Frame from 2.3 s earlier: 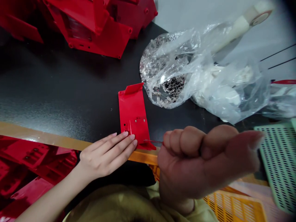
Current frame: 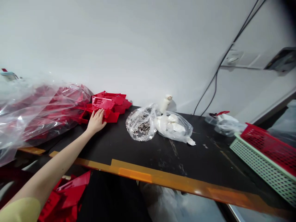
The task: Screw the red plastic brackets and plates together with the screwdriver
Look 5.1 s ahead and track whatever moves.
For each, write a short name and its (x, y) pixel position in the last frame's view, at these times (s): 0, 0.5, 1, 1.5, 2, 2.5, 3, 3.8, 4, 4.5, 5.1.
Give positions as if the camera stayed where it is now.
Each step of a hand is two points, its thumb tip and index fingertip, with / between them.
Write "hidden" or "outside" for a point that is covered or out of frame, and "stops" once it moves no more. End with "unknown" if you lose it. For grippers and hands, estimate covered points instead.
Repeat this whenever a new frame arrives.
red plastic plate with bracket: (83, 117) (82, 113) (87, 121) (93, 146) (123, 150) (119, 147) (118, 149) (121, 152) stops
small metal spring contact: hidden hidden hidden hidden hidden hidden (134, 126) (116, 141) stops
left hand: (106, 118)/(105, 112) (91, 123)/(90, 118) (95, 127)/(100, 125) (117, 141)/(118, 140) (132, 140)/(131, 137) (125, 134)/(121, 141) (129, 144)/(128, 145) (133, 169)/(136, 156) (131, 168)/(135, 155) (130, 163)/(135, 155) (132, 168)/(136, 156)

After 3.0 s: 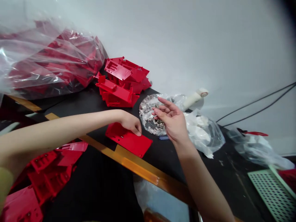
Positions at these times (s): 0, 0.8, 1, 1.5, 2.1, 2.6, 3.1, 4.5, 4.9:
red plastic plate with bracket: (129, 139) (131, 143) (131, 143) (130, 142) (131, 143) (131, 143) (131, 143) (155, 146) (149, 147)
small metal spring contact: (155, 117) (125, 125) (126, 126) (126, 126) (126, 125) (126, 126) (127, 128) (140, 129) (140, 129)
left hand: (142, 136)/(140, 136) (141, 168)/(148, 153) (140, 166)/(147, 153) (139, 160)/(146, 151) (140, 167)/(148, 153) (140, 166)/(147, 153) (139, 164)/(147, 152) (148, 170)/(156, 143) (154, 172)/(153, 148)
right hand: (153, 110)/(154, 102) (127, 122)/(125, 124) (128, 122)/(126, 124) (130, 127)/(125, 124) (128, 121)/(127, 123) (131, 122)/(130, 126) (130, 121)/(130, 125) (201, 124)/(199, 124) (149, 126)/(148, 127)

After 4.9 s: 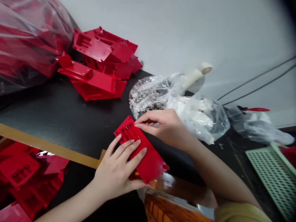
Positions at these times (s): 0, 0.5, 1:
right hand: (139, 123)/(137, 125) (124, 126)/(124, 130) (123, 127)/(123, 129)

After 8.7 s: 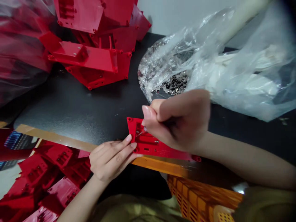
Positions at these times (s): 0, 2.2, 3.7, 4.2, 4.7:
red plastic plate with bracket: (162, 142) (161, 143) (162, 145) (165, 146) (164, 149)
small purple-handled screwdriver: (147, 129) (155, 123) hidden (159, 109) (160, 117)
left hand: (138, 150)/(134, 146) (139, 151)/(140, 143) (140, 155)/(143, 149) stops
right hand: (140, 104)/(157, 109) (141, 116)/(148, 125) unknown

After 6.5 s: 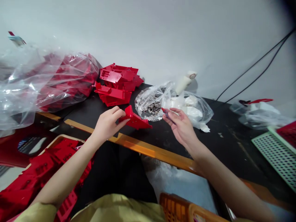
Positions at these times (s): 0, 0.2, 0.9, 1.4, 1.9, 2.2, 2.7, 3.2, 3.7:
red plastic plate with bracket: (136, 120) (130, 121) (131, 124) stops
small purple-handled screwdriver: (167, 113) (162, 123) (152, 127) (148, 129) (145, 129) (144, 130) stops
left hand: (128, 118)/(124, 119) (128, 128)/(128, 132) (124, 136)/(125, 134) (133, 136)/(131, 124) stops
right hand: (168, 114)/(171, 111) (162, 119)/(159, 118) (151, 128)/(152, 127) (145, 130)/(145, 130) (143, 131)/(141, 129) (142, 132)/(139, 131) stops

